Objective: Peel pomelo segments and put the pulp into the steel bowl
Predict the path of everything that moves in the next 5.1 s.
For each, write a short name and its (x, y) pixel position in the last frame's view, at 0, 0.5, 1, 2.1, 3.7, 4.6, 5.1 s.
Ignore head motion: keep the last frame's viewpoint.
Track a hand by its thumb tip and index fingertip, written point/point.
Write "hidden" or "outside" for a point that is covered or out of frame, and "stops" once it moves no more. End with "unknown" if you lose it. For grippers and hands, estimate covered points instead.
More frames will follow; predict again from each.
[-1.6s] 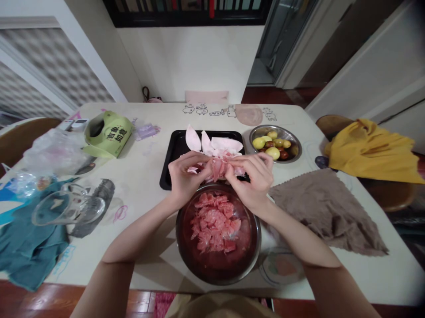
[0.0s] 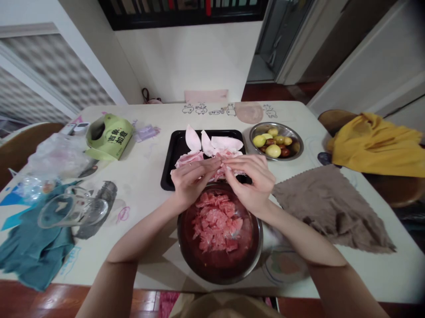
left hand: (215, 169)/(222, 165) (212, 170)/(224, 168) (210, 178)/(224, 173) (213, 184)/(228, 190) (208, 182)/(214, 179) (209, 183)/(218, 185) (212, 182)/(221, 180)
right hand: (228, 167)/(225, 171) (227, 169)/(221, 166) (227, 167)/(226, 170) (230, 167)/(226, 172) (238, 161)/(235, 163) (234, 156)/(224, 150) (228, 170)/(222, 168)

